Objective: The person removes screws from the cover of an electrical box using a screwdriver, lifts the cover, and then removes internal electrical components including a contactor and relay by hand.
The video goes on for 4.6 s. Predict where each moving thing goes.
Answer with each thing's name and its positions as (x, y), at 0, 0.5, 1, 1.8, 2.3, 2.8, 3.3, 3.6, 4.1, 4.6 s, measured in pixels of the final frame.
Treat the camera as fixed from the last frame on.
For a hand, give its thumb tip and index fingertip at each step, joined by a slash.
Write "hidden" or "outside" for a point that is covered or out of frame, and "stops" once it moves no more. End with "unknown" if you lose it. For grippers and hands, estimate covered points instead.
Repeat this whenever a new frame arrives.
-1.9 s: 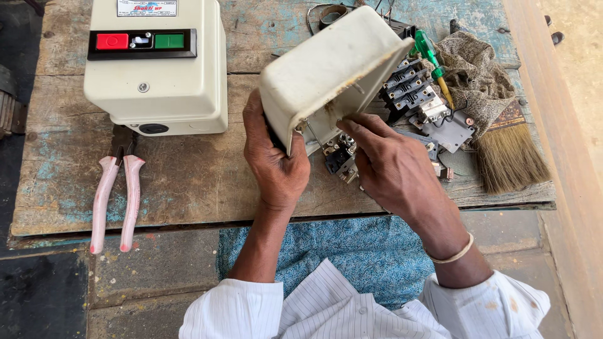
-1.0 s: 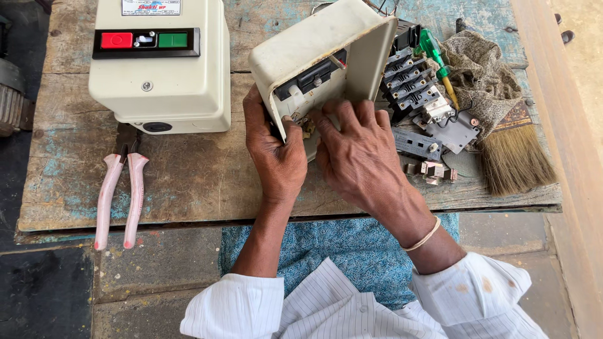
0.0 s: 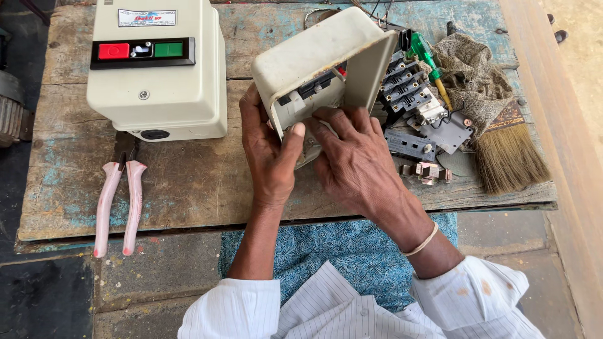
bunch of small metal contacts and parts: hidden (304, 159) (304, 160) (307, 160) (307, 160) (312, 166) (314, 171) (316, 172) (319, 164) (322, 167)
right hand: (324, 160)/(311, 122) (317, 163)/(307, 135) (314, 168)/(306, 139) (319, 164)/(306, 135) (320, 165)/(306, 137) (323, 175)/(312, 153) (311, 176)/(312, 158) (311, 156)/(312, 129) (333, 166)/(327, 147) (334, 141)/(337, 108)

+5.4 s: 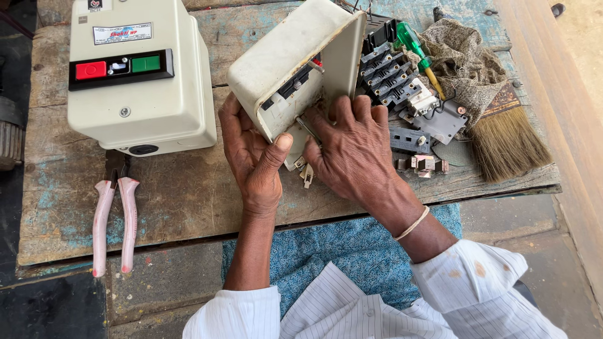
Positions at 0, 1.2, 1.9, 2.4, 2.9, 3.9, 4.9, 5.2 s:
cream open box cover: (298, 75) (272, 66) (261, 70) (256, 76) (240, 80) (242, 109) (259, 119) (262, 114)
bunch of small metal contacts and parts: (304, 170) (319, 157) (321, 163) (333, 163) (326, 142) (353, 154) stops
left hand: (286, 139)/(242, 87) (280, 125)/(223, 84) (269, 123)/(214, 88) (260, 128)/(213, 92) (249, 134)/(196, 100) (226, 153)/(203, 120) (227, 167)/(221, 125) (235, 167)/(215, 121)
right hand: (311, 142)/(311, 112) (307, 181)/(304, 153) (311, 174)/(320, 136) (326, 191)/(348, 142) (314, 160)/(337, 122) (369, 177)/(381, 166) (355, 199)/(377, 178) (407, 148)/(424, 140)

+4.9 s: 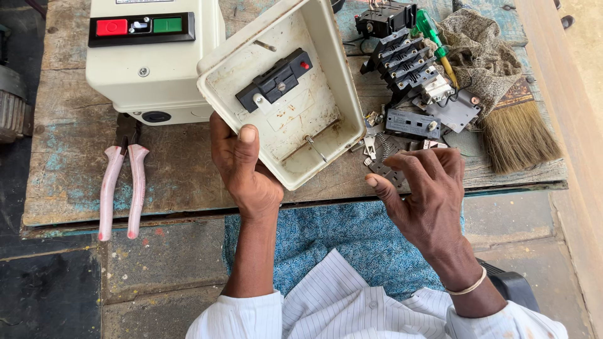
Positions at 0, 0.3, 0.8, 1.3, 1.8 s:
cream open box cover: (282, 91) (286, 84) (321, 55) (349, 67) (392, 68)
brown patterned rag: (479, 57) (479, 57) (464, 36) (486, 40) (475, 61)
left hand: (249, 133)/(242, 96) (258, 133)/(239, 90) (308, 106)/(268, 61) (317, 104)/(301, 73) (356, 102)/(336, 65)
right hand: (366, 181)/(389, 163) (421, 135)/(437, 129) (456, 58)/(475, 37) outside (508, 39)/(498, 42)

